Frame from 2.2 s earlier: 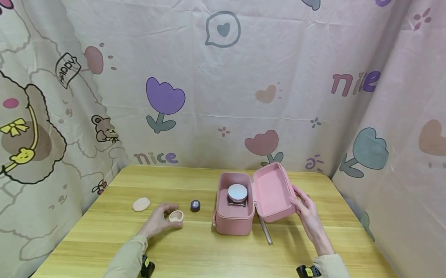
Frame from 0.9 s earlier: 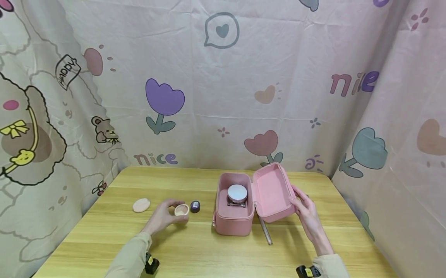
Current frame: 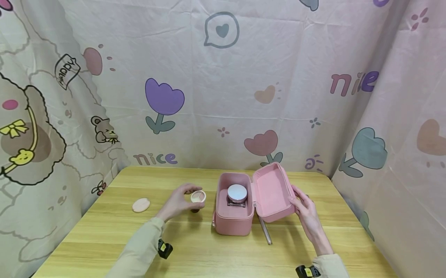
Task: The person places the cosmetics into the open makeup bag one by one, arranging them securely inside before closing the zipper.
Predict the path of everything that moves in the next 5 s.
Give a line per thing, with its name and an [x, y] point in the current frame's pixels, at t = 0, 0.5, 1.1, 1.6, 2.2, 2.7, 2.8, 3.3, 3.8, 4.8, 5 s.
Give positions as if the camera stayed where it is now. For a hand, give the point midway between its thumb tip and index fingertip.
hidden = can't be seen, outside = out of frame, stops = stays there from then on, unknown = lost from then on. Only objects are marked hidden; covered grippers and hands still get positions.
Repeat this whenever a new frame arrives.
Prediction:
small round beige cosmetic jar: [198, 197] [209, 191] [224, 187] [233, 192] [239, 198] [242, 202] [242, 203] [242, 209] stops
left hand: [198, 199] [210, 193] [224, 189] [234, 196] [239, 201] [241, 206] [241, 207] [241, 207] [243, 205] [233, 192] [224, 188]

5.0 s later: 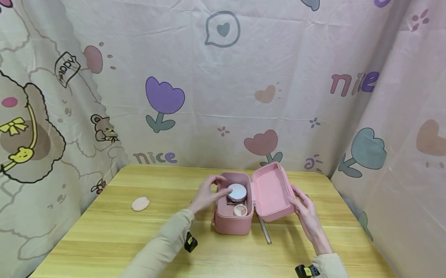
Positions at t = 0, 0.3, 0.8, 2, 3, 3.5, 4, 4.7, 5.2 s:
small dark purple bottle: [194, 205] [194, 205] [194, 205] [194, 204] [199, 194] [204, 188] [214, 185] [232, 189] [240, 193]
left hand: [224, 187] [210, 183] [194, 193] [192, 207] [198, 196] [203, 188] [213, 186] [232, 190] [239, 197]

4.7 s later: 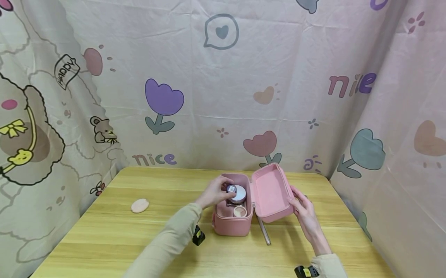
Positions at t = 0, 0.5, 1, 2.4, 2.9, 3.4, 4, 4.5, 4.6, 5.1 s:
small dark purple bottle: [231, 190] [239, 194] [242, 198] [243, 206] stops
left hand: [231, 191] [238, 198] [241, 203] [236, 197] [217, 188] [186, 182] [147, 185] [134, 198] [134, 200] [138, 204]

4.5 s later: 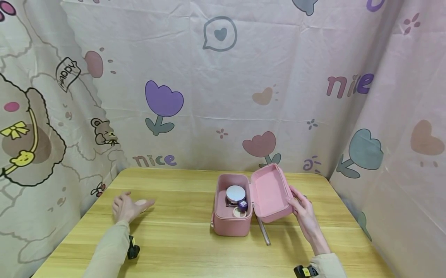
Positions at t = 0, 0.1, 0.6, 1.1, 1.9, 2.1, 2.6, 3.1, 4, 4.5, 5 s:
round peach powder puff: [140, 203] [140, 203] [142, 204] [142, 204] [150, 199] [155, 197] [170, 190] [189, 184] [220, 180] [231, 182] [236, 184]
left hand: [134, 199] [134, 201] [138, 204] [137, 206] [144, 200] [149, 197] [166, 191] [185, 185] [218, 181] [229, 184] [235, 184]

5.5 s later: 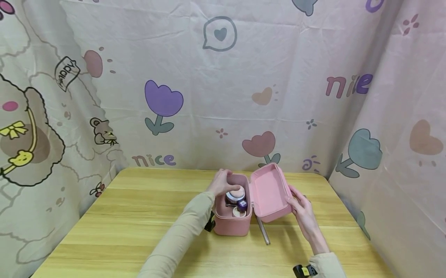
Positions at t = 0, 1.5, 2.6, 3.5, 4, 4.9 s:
round peach powder puff: [237, 191] [212, 200] stops
pink makeup bag: [233, 210] [233, 210] [231, 211] [227, 212] stops
left hand: [231, 182] [215, 177] [207, 183] [197, 189] [195, 193] [193, 197]
right hand: [284, 192] [284, 192] [280, 186] [272, 176] [267, 171] [263, 168]

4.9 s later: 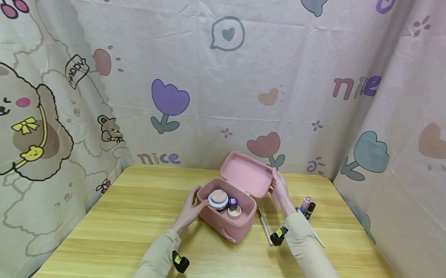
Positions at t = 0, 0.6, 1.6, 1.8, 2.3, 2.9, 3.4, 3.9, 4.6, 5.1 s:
right hand: [267, 168] [263, 202] [250, 206] [250, 205] [252, 201] [253, 198] [254, 198] [252, 205] [252, 202] [252, 198]

